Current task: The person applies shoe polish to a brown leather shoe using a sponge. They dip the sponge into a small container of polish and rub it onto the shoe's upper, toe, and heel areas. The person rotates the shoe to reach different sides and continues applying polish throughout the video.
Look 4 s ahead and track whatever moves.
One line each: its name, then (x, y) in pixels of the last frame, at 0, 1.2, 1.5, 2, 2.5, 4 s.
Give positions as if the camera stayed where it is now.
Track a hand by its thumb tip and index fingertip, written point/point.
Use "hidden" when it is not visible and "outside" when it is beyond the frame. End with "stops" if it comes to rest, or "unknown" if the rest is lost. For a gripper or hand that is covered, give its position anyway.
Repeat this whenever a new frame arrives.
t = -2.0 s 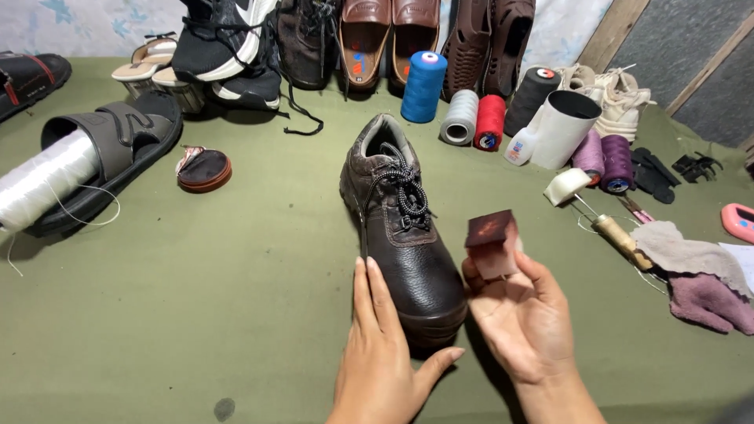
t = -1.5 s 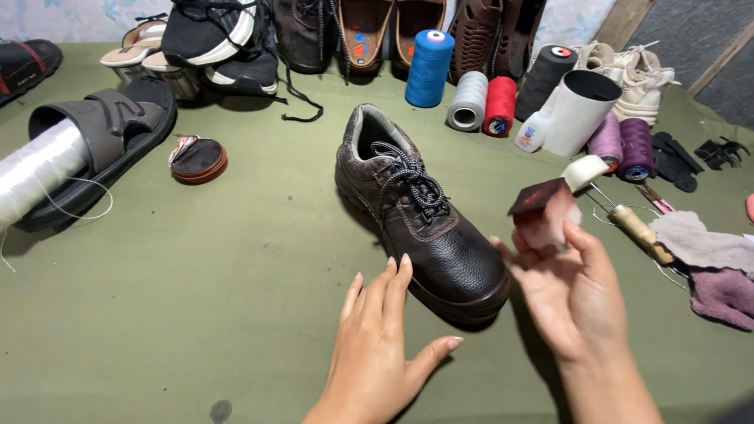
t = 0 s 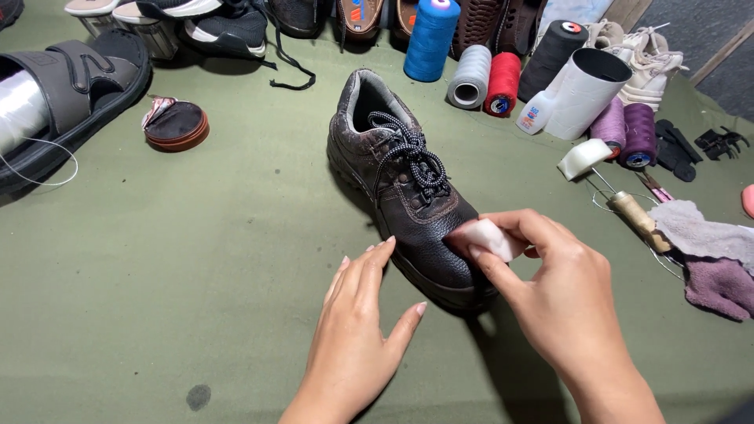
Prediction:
dark brown leather lace-up shoe: (409, 192) (409, 192) (409, 192) (409, 192) (409, 192) (437, 181)
white polish-stained sponge: (484, 239) (478, 235) (481, 238) (533, 246) (537, 258) (485, 247)
left hand: (419, 305)/(392, 242) (410, 297)/(386, 241) (409, 299)/(390, 246) (409, 296)/(398, 251) (409, 297)/(401, 259) (456, 254)/(359, 186)
right hand: (479, 258)/(466, 241) (482, 243)/(492, 228) (481, 247)/(491, 240) (525, 258)/(534, 239) (533, 271)/(543, 248) (505, 250)/(477, 250)

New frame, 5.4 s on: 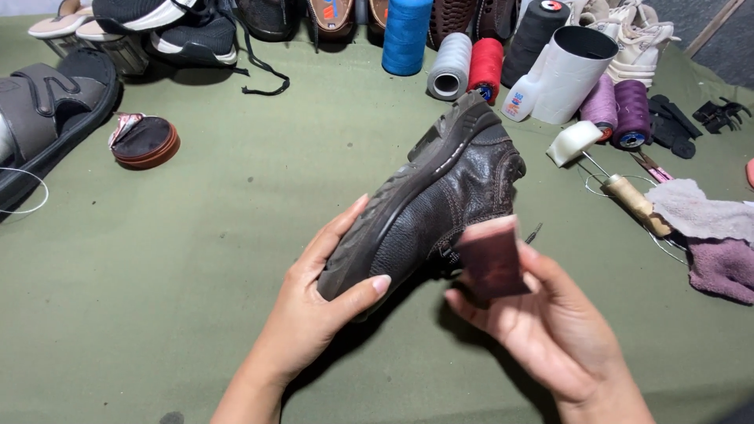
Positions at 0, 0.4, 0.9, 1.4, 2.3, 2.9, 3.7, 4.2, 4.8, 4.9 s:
dark brown leather lace-up shoe: (426, 206) (358, 224) (410, 207) (414, 228) (402, 211) (401, 223) (410, 223) (378, 224) (366, 231) (362, 230)
white polish-stained sponge: (491, 258) (403, 328) (440, 316) (555, 251) (480, 228) (507, 251) (542, 240) (574, 268) (544, 233) (537, 237)
left hand: (384, 282)/(368, 204) (301, 293)/(290, 227) (359, 291)/(349, 174) (365, 301)/(362, 192) (428, 285)/(383, 165) (400, 278)/(384, 183) (398, 268)/(391, 189) (358, 275)/(387, 172) (394, 312)/(392, 293) (397, 285)/(402, 273)
right hand: (516, 248)/(479, 236) (431, 314)/(409, 241) (467, 306)/(431, 250) (572, 258)/(563, 223) (512, 212)/(483, 207) (529, 230)/(483, 230) (562, 243)/(556, 223) (607, 244)/(581, 252) (581, 222)/(534, 212) (574, 227)/(526, 213)

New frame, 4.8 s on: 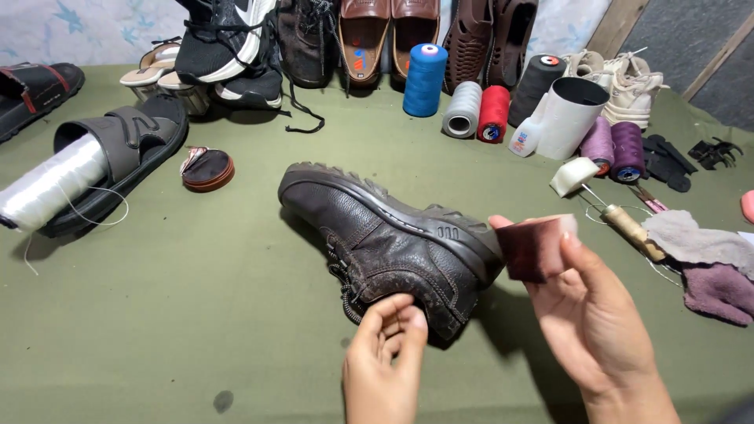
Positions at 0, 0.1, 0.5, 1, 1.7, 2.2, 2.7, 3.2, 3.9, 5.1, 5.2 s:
dark brown leather lace-up shoe: (389, 245) (386, 245) (381, 213) (368, 242) (348, 226) (342, 236) (335, 227) (327, 226) (335, 242) (323, 234) (323, 234)
white polish-stained sponge: (535, 247) (530, 250) (523, 266) (501, 246) (381, 186) (378, 210) (369, 230) (360, 235) (367, 207) (351, 230) (354, 231)
left hand: (412, 313)/(410, 298) (414, 290)/(418, 282) (384, 225)/(392, 225) (384, 277)/(372, 246) (371, 254)/(372, 231) (371, 266)/(365, 241) (374, 270)/(364, 243) (371, 269)/(359, 241) (352, 281)/(342, 252) stops
right hand: (563, 237)/(528, 231) (559, 241)/(522, 231) (552, 252)/(516, 248) (509, 256)/(506, 221) (370, 189)/(383, 164) (374, 222)/(374, 199) (360, 239)/(364, 220) (360, 244)/(357, 219) (362, 221)/(360, 193) (353, 251)/(351, 221) (352, 257)/(351, 227)

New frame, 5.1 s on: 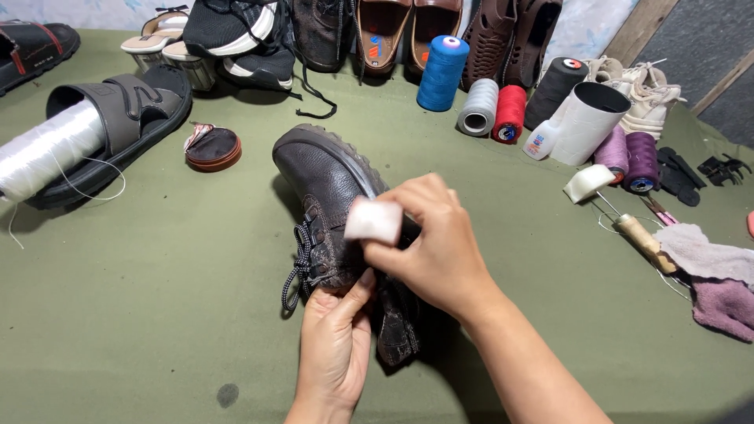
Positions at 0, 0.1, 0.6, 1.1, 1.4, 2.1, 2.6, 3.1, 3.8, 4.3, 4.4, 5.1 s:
dark brown leather lace-up shoe: (339, 224) (339, 224) (337, 220) (337, 220) (332, 221) (335, 228) (360, 234) (360, 234) (350, 237) stops
white polish-stained sponge: (373, 221) (376, 223) (371, 224) (371, 218) (366, 223) (364, 209) (467, 200) (472, 204) (412, 221) (388, 234) (399, 233) (389, 241)
left hand: (371, 276)/(364, 245) (372, 276)/(364, 243) (370, 275)/(361, 242) (371, 276)/(364, 242) (370, 276)/(360, 240) (373, 274)/(366, 242) (368, 272)/(363, 243) (385, 277)/(379, 249) (389, 276)/(379, 239) stops
right hand: (374, 244)/(374, 211) (372, 250)/(373, 218) (373, 246)/(371, 218) (371, 245)/(366, 211) (370, 245)/(365, 213) (363, 240)/(359, 207) (452, 218)/(466, 178) (463, 223)/(471, 187) (401, 239)/(398, 217) (388, 258)/(384, 226) (395, 256)/(391, 230) (394, 263)/(383, 233)

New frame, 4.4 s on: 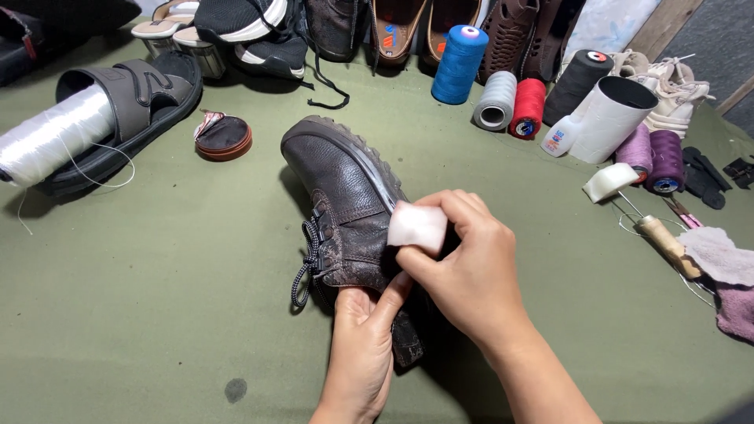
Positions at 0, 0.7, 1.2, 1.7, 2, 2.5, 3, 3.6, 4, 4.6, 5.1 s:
dark brown leather lace-up shoe: (364, 230) (362, 229) (369, 232) (372, 233) (372, 233) (366, 235) (366, 233) (382, 219) stops
white polish-stained sponge: (416, 227) (405, 236) (447, 205) (560, 210) (524, 218) (488, 238) (487, 309) (510, 283) (511, 278) (516, 277) (527, 275)
left hand: (407, 271)/(391, 234) (405, 272)/(390, 231) (403, 274)/(388, 236) (404, 285)/(388, 250) (415, 292)/(403, 267) (352, 269)/(382, 242) (380, 268)/(410, 269) (418, 254)/(406, 305) (431, 251)/(403, 290) (460, 308)/(425, 306) (463, 305)/(421, 311)
right hand: (412, 251)/(408, 224) (410, 258)/(399, 227) (440, 230)/(446, 191) (543, 219)/(579, 180) (512, 235)/(537, 193) (473, 256)/(486, 221) (473, 333)/(469, 288) (500, 289)/(529, 263) (500, 292)/(537, 254) (518, 284)/(532, 263) (533, 279)/(540, 267)

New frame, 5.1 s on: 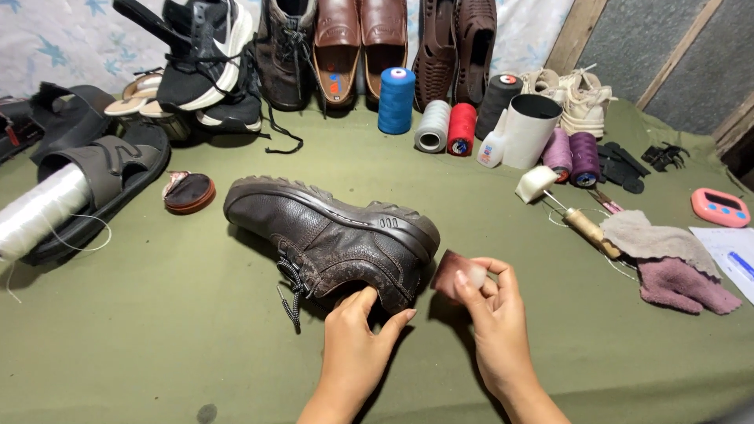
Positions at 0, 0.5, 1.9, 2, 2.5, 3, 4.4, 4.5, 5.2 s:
white polish-stained sponge: (458, 276) (433, 281) (424, 295) (429, 290) (443, 279) (438, 268) (436, 292) (419, 292) (441, 284)
left hand: (411, 311)/(374, 322) (397, 306)/(376, 322) (393, 317)/(379, 324) (398, 314)/(382, 323) (401, 312)/(386, 319) (403, 312)/(387, 317) (395, 308)/(388, 303) (390, 310)/(387, 307) (407, 309)/(394, 304)
right hand: (461, 278)/(470, 266) (426, 297)/(437, 272) (424, 311)/(434, 280) (428, 308)/(439, 277) (432, 298)/(450, 275) (433, 285)/(451, 257) (420, 296)/(423, 278) (412, 295)/(415, 278) (433, 282)/(436, 269)

